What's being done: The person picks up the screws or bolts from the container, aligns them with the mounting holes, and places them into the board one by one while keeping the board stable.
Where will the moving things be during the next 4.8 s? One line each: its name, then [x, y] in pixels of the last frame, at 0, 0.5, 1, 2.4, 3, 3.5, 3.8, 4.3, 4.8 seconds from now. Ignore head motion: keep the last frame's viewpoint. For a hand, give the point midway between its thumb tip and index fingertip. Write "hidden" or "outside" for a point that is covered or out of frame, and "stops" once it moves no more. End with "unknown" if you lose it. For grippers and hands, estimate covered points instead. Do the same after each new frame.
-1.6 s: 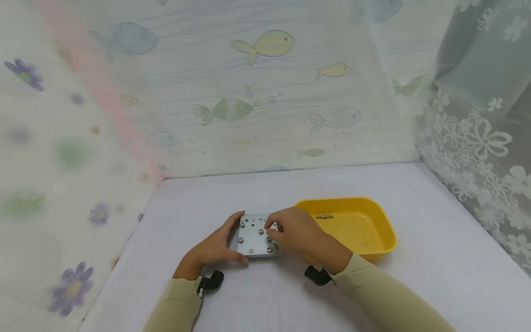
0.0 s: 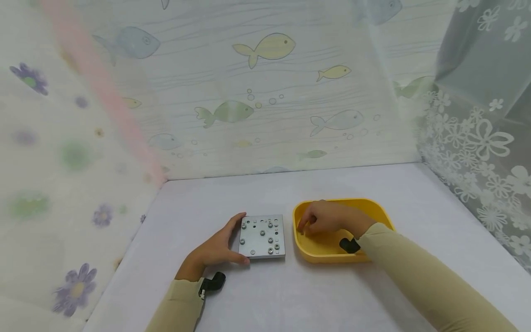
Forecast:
small silver screw: [303, 231] [304, 231] hidden [301, 206] [292, 206] [277, 212] [276, 213] [275, 220] [276, 221]
right hand: [301, 232] [301, 233] [301, 233] [301, 210] [289, 203] [275, 210] [273, 210] [272, 215] [272, 217]

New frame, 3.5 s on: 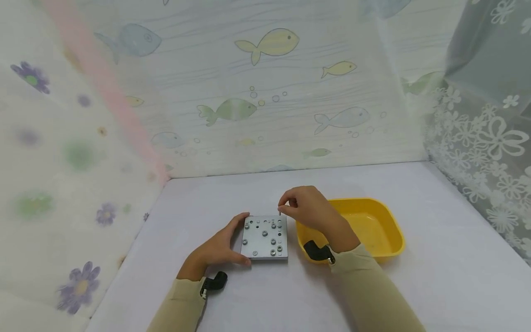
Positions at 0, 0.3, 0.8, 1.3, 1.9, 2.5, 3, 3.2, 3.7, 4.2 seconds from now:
right hand: [278, 210] [276, 210] [275, 215] [275, 216] [276, 221] stops

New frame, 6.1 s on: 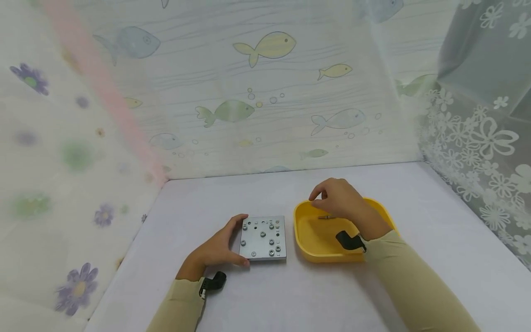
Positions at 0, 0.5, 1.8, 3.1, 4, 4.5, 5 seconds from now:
small silver screw: [331, 218] [331, 218] [328, 217] [315, 212] [295, 212] [282, 220] [277, 230]
right hand: [309, 203] [324, 207] [329, 220] [313, 211] [293, 212] [280, 219] [274, 227]

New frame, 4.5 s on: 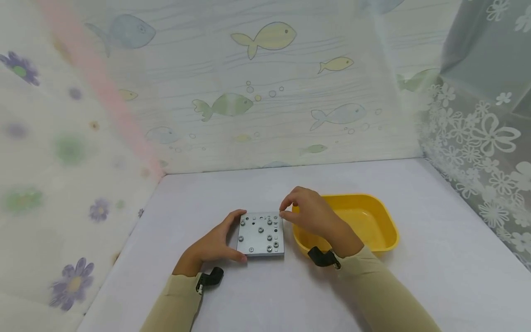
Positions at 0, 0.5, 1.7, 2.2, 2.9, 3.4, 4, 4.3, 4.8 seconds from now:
small silver screw: [280, 216] [275, 226] stops
right hand: [278, 215] [272, 223] [273, 231] [273, 231] [290, 210] [308, 208] [321, 215] stops

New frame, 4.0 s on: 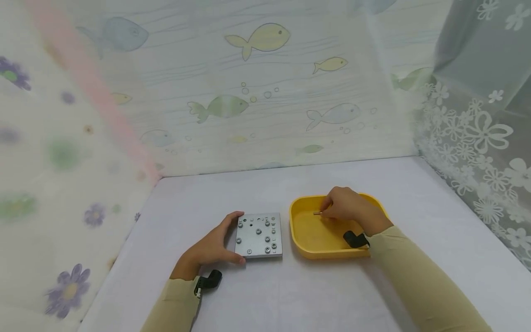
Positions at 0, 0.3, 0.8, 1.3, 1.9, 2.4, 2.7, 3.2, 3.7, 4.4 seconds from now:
small silver screw: [318, 214] [318, 215] [317, 215] [317, 216] [313, 209] [300, 203] [291, 199] [268, 186] [251, 208] [248, 223]
right hand: [319, 215] [320, 218] [317, 218] [318, 218] [312, 209] [303, 203] [292, 200] [271, 186] [252, 205] [246, 221]

